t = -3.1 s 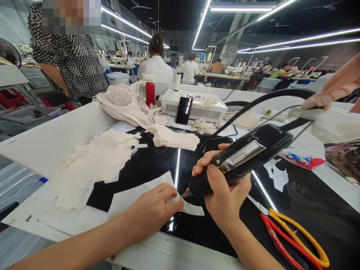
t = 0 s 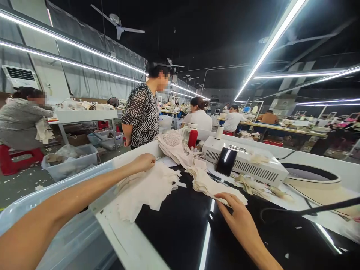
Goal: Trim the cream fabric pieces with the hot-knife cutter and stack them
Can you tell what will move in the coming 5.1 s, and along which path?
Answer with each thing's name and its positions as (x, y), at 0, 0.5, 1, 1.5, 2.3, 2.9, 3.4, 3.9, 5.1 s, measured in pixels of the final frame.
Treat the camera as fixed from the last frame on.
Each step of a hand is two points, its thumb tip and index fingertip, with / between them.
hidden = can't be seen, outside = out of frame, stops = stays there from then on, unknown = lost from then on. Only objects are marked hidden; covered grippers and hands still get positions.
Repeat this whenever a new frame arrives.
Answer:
cream fabric piece: (151, 182) (151, 182) (152, 186) (152, 185) (177, 226) (177, 226) (180, 225) (194, 228) (198, 227)
left hand: (158, 166)/(156, 163) (157, 171)/(155, 167) (157, 170)/(154, 167) (157, 167)/(154, 165) (195, 209)/(190, 209) (196, 208)/(189, 213) (198, 206)/(193, 211) outside/(210, 247) (215, 267)/(213, 252)
right hand: (218, 200)/(214, 197) (210, 209)/(206, 209) (204, 217)/(200, 218) (203, 223)/(199, 224) (186, 236)/(185, 245) unknown

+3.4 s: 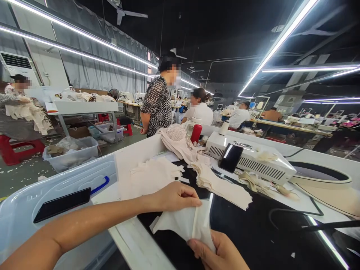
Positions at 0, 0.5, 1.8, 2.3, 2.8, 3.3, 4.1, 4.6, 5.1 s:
cream fabric piece: (186, 224) (197, 224) (202, 224) (207, 230) (209, 233) (207, 229) stops
left hand: (203, 203)/(197, 208) outside/(213, 243) (218, 263)/(216, 247) outside/(221, 259) outside/(223, 264) outside outside outside outside
right hand: (190, 231)/(200, 253) (233, 223)/(218, 212) unknown

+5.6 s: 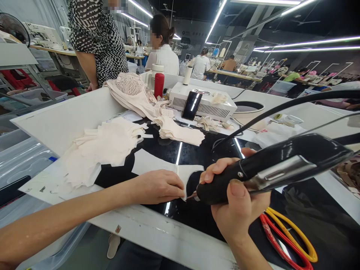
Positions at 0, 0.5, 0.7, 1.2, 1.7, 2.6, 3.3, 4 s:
black hot-knife cutter: (271, 168) (271, 168) (271, 168) (272, 164) (267, 165) (268, 175) (292, 162) (293, 165)
cream fabric piece: (167, 169) (167, 169) (167, 169) (166, 169) (167, 169) (166, 174) (158, 188) (156, 186)
left hand: (182, 197)/(186, 200) (181, 197)/(185, 199) (181, 197)/(185, 199) (181, 197)/(185, 199) (181, 197)/(186, 199) (178, 204)/(184, 204) (196, 204)/(202, 200) (193, 203)/(204, 197)
right hand: (229, 175)/(244, 152) (228, 175)/(245, 152) (229, 176)/(244, 152) (233, 170)/(248, 149) (225, 168)/(244, 149) (228, 181)/(242, 157) (254, 162)/(269, 148) (251, 165)/(264, 161)

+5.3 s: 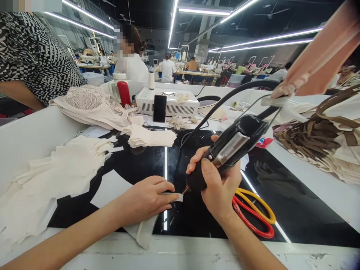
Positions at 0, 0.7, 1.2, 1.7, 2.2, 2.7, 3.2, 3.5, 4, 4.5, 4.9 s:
black hot-knife cutter: (226, 151) (233, 156) (243, 154) (221, 149) (225, 149) (230, 151) (223, 159) (230, 159) (233, 159) (242, 172) (242, 176)
cream fabric piece: (131, 202) (133, 204) (137, 202) (139, 203) (140, 203) (139, 204) (138, 204) (138, 204) (137, 205) (139, 194) (138, 195)
left hand: (171, 205)/(181, 198) (166, 201)/(173, 201) (162, 201)/(169, 199) (163, 202)/(171, 200) (164, 202)/(171, 199) (163, 202)/(170, 199) (163, 202)/(171, 200) (163, 201)/(171, 199) (161, 200)/(169, 193) (144, 208)/(163, 202) (144, 207)/(162, 205)
right hand: (200, 157)/(214, 141) (202, 167)/(216, 145) (207, 166)/(218, 147) (194, 155)/(206, 138) (197, 156)/(209, 139) (202, 159)/(213, 140) (194, 168)/(206, 147) (199, 166)/(211, 146) (201, 167)/(214, 149) (201, 180)/(217, 159) (200, 184)/(218, 161)

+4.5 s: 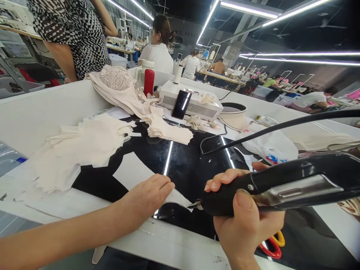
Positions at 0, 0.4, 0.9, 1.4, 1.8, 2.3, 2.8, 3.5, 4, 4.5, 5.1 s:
black hot-knife cutter: (287, 185) (287, 190) (288, 195) (287, 199) (276, 181) (256, 170) (246, 160) (233, 153) (223, 149) stops
left hand: (152, 194)/(172, 193) (152, 193)/(170, 196) (171, 211)/(170, 199) (168, 237)/(178, 203) (167, 241)/(179, 205) (166, 241)/(177, 206) (165, 241)/(176, 207) (163, 238)/(176, 205) stops
right hand: (233, 183)/(253, 166) (232, 186)/(253, 169) (231, 193)/(252, 174) (231, 197)/(251, 175) (234, 177)/(251, 161) (217, 171)/(232, 156) (210, 163)/(225, 150) (202, 156)/(215, 146) (191, 153)/(206, 149) stops

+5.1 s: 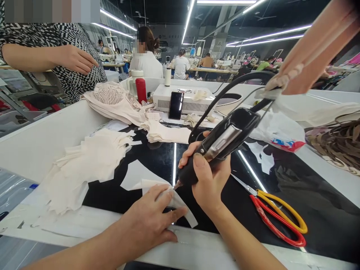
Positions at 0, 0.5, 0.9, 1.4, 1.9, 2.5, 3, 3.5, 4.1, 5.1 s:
black hot-knife cutter: (220, 145) (217, 145) (239, 144) (289, 163) (279, 169) (282, 170) (267, 169) (253, 161) (244, 149) (258, 162)
cream fabric piece: (155, 187) (156, 186) (162, 191) (166, 209) (165, 207) (164, 207) (164, 209) (167, 209) (166, 208) (165, 219)
left hand: (177, 243)/(186, 207) (171, 217)/(180, 201) (146, 191)/(160, 193) (168, 204)/(166, 210) (185, 217)/(191, 221) (176, 208)/(188, 208) (180, 211)/(190, 209) (181, 211)/(191, 210) (181, 216)/(192, 212) (171, 192)/(177, 193)
right hand: (190, 154)/(203, 147) (188, 153)/(200, 149) (209, 152)/(217, 147) (245, 175)/(248, 151) (235, 183)/(242, 157) (236, 183)/(243, 157) (234, 174)/(243, 152) (222, 167)/(233, 148) (212, 159)/(225, 143) (220, 173)/(231, 152)

